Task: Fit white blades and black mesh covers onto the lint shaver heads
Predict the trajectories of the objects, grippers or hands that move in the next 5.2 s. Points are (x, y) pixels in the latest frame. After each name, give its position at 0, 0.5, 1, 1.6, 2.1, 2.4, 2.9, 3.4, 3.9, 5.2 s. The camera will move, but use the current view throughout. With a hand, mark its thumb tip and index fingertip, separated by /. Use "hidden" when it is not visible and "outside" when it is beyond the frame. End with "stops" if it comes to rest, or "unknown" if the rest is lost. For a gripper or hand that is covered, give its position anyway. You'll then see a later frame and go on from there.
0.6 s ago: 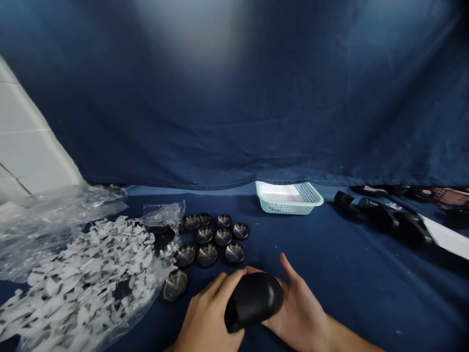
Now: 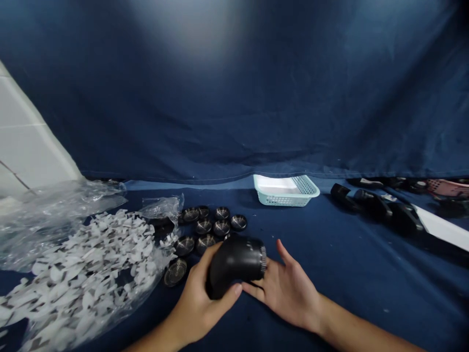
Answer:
black lint shaver: (233, 264) (224, 270) (225, 271) (239, 311) (231, 322) (229, 326) (231, 333) (226, 292) (225, 281) (234, 276)
black mesh cover: (260, 260) (243, 239) (246, 237) (271, 290) (263, 303) (260, 304) (268, 321) (243, 270) (238, 257) (262, 266)
left hand: (238, 284)/(230, 247) (214, 242)/(244, 269) (219, 241)/(244, 282) (233, 264)/(251, 329) (233, 274)/(240, 330) (232, 277)/(239, 332) (236, 276)/outside (220, 266)/(244, 313) (217, 266)/(240, 301) (232, 276)/(243, 293)
right hand: (274, 239)/(246, 250) (263, 269)/(250, 248) (265, 262)/(250, 248) (254, 313)/(259, 257) (249, 339)/(238, 283) (247, 342)/(235, 286) outside/(231, 318) (247, 284)/(232, 248) (241, 261)/(239, 232) (261, 255)/(254, 236)

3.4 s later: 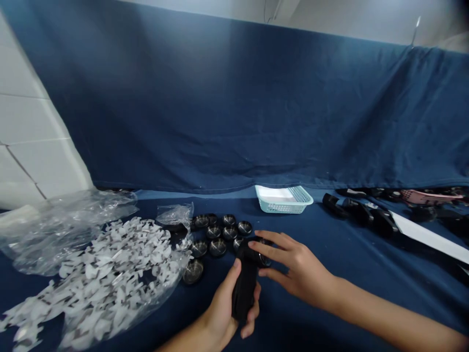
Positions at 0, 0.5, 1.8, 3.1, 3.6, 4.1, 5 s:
black lint shaver: (245, 279) (244, 271) (251, 267) (255, 264) (249, 251) (244, 266) (257, 293)
black mesh cover: (262, 254) (257, 246) (275, 253) (295, 261) (286, 275) (286, 280) (280, 306)
left hand: (238, 260)/(261, 297) (236, 259)/(256, 289) (250, 265)/(257, 283) (257, 270)/(259, 280) (255, 261)/(249, 241) (241, 246)/(252, 276) (253, 267)/(269, 311)
right hand: (263, 271)/(249, 242) (257, 253)/(253, 231) (272, 248)/(264, 235) (293, 280)/(295, 253) (282, 291)/(285, 257) (280, 306)/(277, 265) (296, 291)/(283, 262)

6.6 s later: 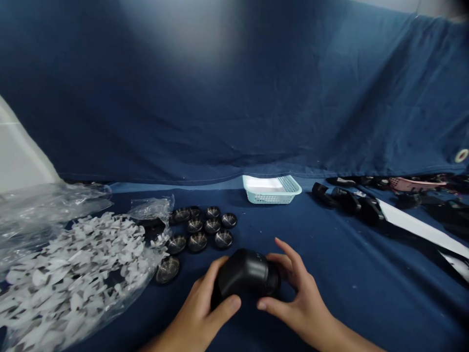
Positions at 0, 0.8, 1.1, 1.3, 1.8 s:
black lint shaver: (239, 278) (244, 306) (241, 298) stops
left hand: (238, 297)/(232, 261) (232, 279)/(257, 338) (229, 278)/(255, 334) (229, 277)/(254, 329) (232, 272)/(247, 335)
right hand: (259, 304)/(276, 242) (267, 319)/(265, 275) (268, 322)/(267, 266) (277, 301)/(267, 268) (282, 304)/(260, 298)

